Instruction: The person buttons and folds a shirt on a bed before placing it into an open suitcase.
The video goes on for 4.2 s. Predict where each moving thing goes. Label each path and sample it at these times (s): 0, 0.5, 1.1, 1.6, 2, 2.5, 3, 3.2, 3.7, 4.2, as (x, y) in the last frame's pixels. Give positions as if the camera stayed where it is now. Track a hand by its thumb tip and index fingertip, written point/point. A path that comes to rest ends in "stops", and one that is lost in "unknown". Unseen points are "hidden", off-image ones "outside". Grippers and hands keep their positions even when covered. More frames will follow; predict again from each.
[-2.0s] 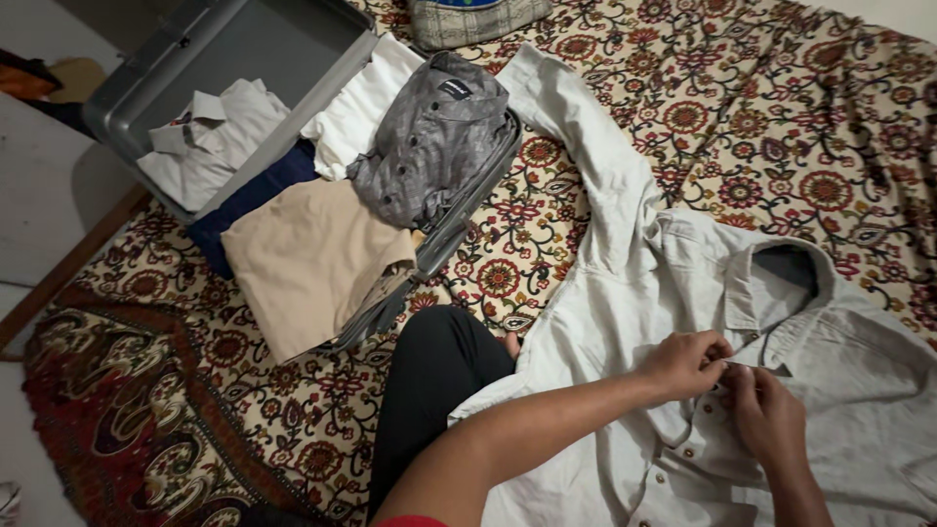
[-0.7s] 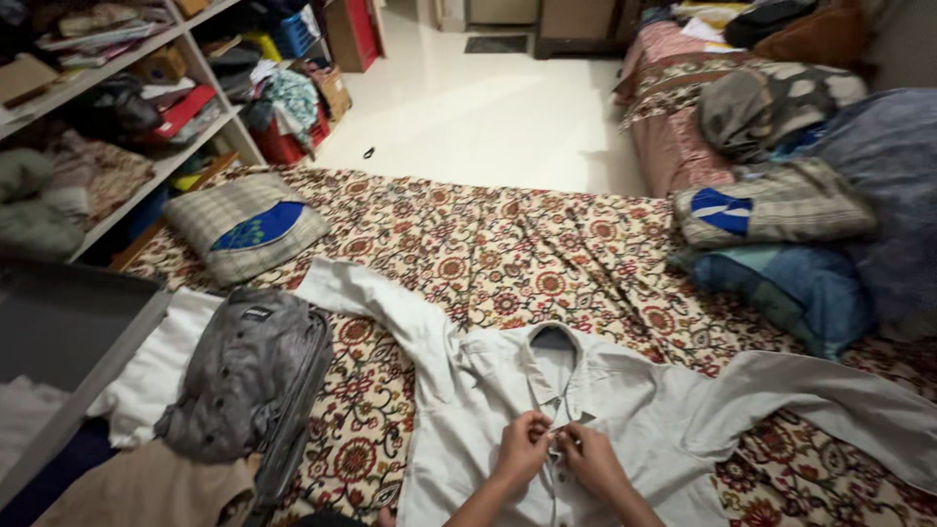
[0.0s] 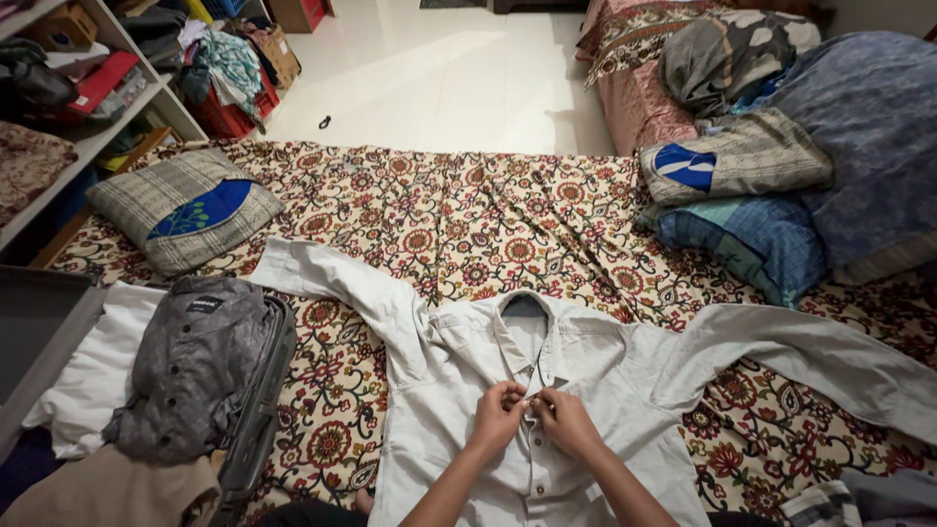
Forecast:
white long-sleeved button-up shirt: (533, 465) (538, 481) (539, 489) (539, 488) (540, 486) (540, 486) (543, 491) stops
left hand: (524, 402)/(522, 392) (527, 402)/(527, 393) (526, 403)/(524, 395) (532, 403)/(524, 397) (542, 420)/(526, 402) (541, 450)/(527, 401) (538, 468)/(527, 384) (540, 485)/(536, 400) (539, 404)/(530, 404) (524, 409)/(539, 393)
right hand: (537, 402)/(539, 406) (538, 402)/(542, 398) (539, 406)/(541, 404) (539, 401)/(543, 400) (542, 392)/(544, 388) (560, 387)/(557, 361) (566, 378)/(564, 369) (559, 383)/(557, 375) (551, 395)/(552, 389) (549, 407)/(555, 404)

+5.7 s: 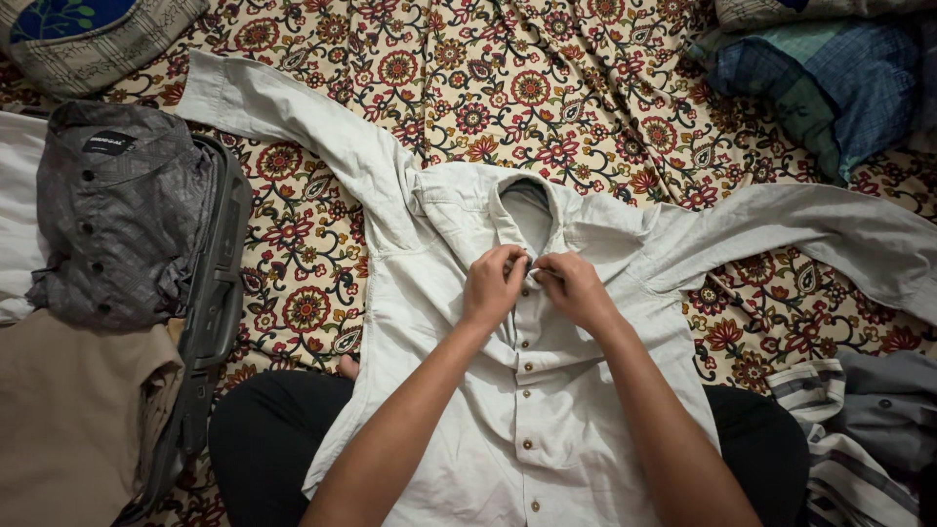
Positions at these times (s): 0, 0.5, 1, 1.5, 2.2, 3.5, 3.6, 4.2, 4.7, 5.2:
left hand: (525, 258)/(523, 254) (526, 261)/(530, 255) (524, 263)/(528, 258) (533, 267)/(532, 255) (533, 266)/(536, 254) (541, 269)/(540, 253) (540, 265)/(537, 253) (523, 259)/(526, 253) (529, 265)/(527, 252) (531, 268)/(525, 255)
right hand: (540, 276)/(538, 267) (540, 267)/(544, 260) (544, 270)/(544, 259) (543, 265)/(544, 259) (548, 258)/(549, 257) (547, 262)/(547, 259) (545, 263)/(546, 260) (540, 264)/(538, 257) (541, 264)/(537, 259) (536, 270)/(539, 263)

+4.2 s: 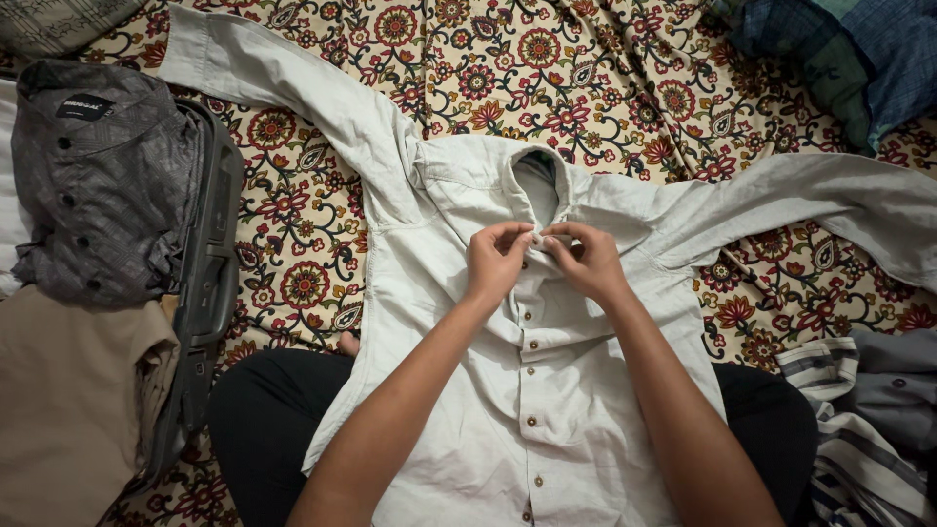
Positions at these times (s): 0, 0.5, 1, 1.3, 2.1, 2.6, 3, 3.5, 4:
left hand: (529, 235)/(532, 229) (535, 242)/(534, 228) (538, 244)/(531, 231) (536, 244)/(531, 230) (537, 249)/(536, 235) (531, 248)/(532, 234) (527, 250)/(541, 223) (534, 260)/(533, 235) (549, 259)/(550, 213)
right hand: (547, 241)/(544, 234) (548, 240)/(544, 235) (542, 247)/(546, 239) (544, 245)/(545, 239) (548, 244)/(549, 241) (546, 247)/(548, 240) (546, 247)/(547, 239) (542, 250)/(545, 227) (573, 217)/(571, 200)

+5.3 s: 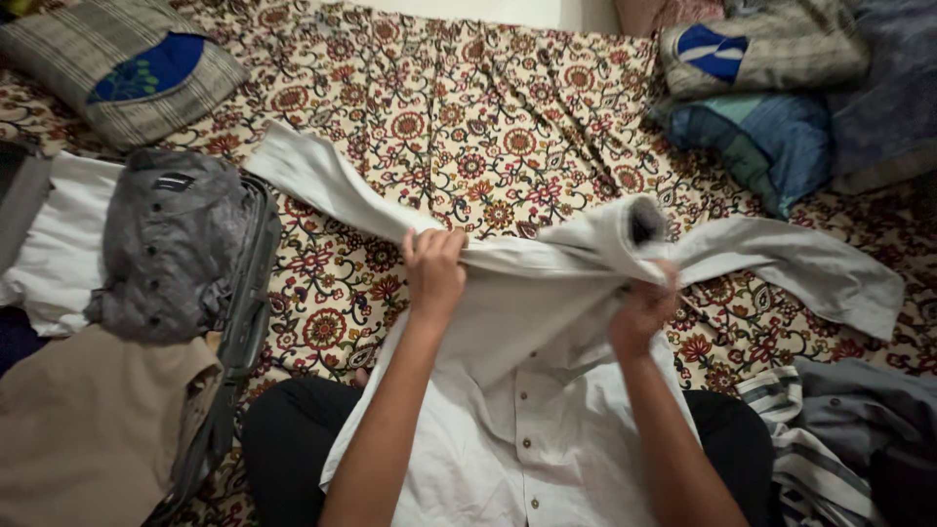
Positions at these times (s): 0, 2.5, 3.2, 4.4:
white long-sleeved button-up shirt: (524, 359) (555, 305) (514, 232) (551, 273)
left hand: (455, 255)/(465, 237) outside outside (418, 301)/(358, 297)

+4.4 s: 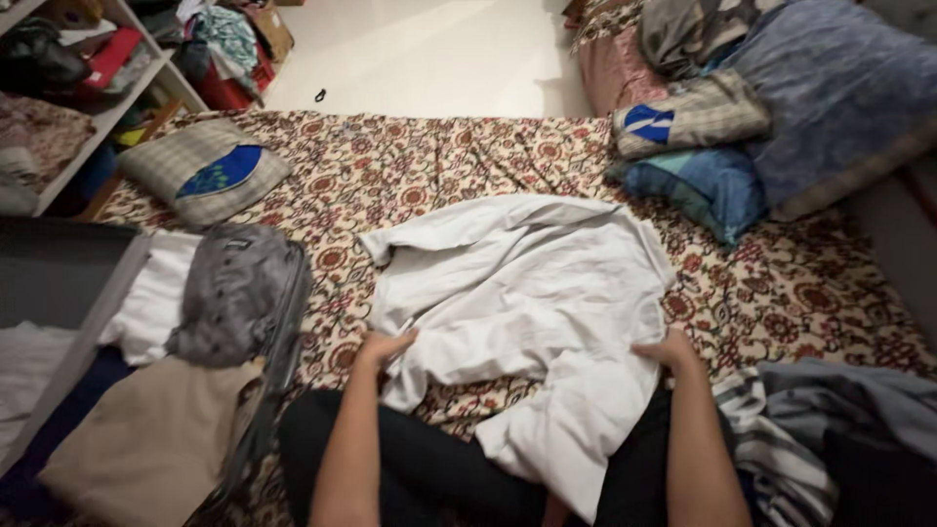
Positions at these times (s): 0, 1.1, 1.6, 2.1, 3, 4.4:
white long-sleeved button-up shirt: (527, 300) (511, 317) (519, 306) (523, 316) (504, 299) (500, 320)
left hand: (418, 329)/(369, 332) (372, 270)/(344, 270) (408, 162)/(388, 155) (422, 247)/(416, 214) (450, 397)/(450, 351) outside/(542, 519)
right hand: (629, 345)/(647, 331) (653, 346)/(674, 329) (651, 341)/(668, 322) (647, 338)/(670, 323) (643, 343)/(682, 327) (626, 508)/(590, 492)

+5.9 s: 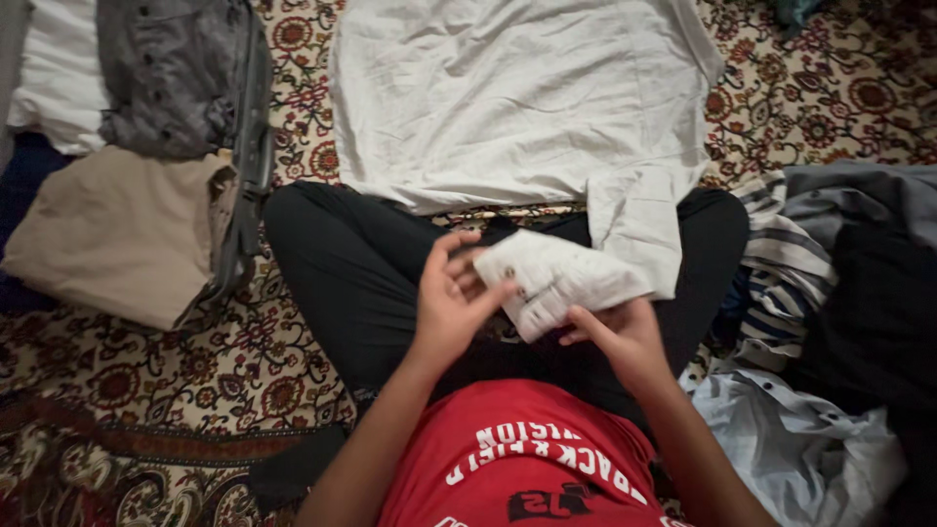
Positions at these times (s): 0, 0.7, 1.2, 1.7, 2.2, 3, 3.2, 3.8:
left hand: (507, 288)/(477, 239) (460, 235)/(452, 218) (462, 243)/(449, 238) (472, 238)/(464, 230) (474, 234)/(465, 225) (476, 236)/(473, 230) (483, 244)/(474, 235) (476, 234)/(475, 228)
right hand: (576, 312)/(584, 276) (479, 265)/(477, 240) (477, 268)/(479, 250) (486, 251)/(488, 240) (487, 244)/(495, 233) (485, 246)/(495, 233) (489, 243)/(496, 230) (492, 238)/(494, 231)

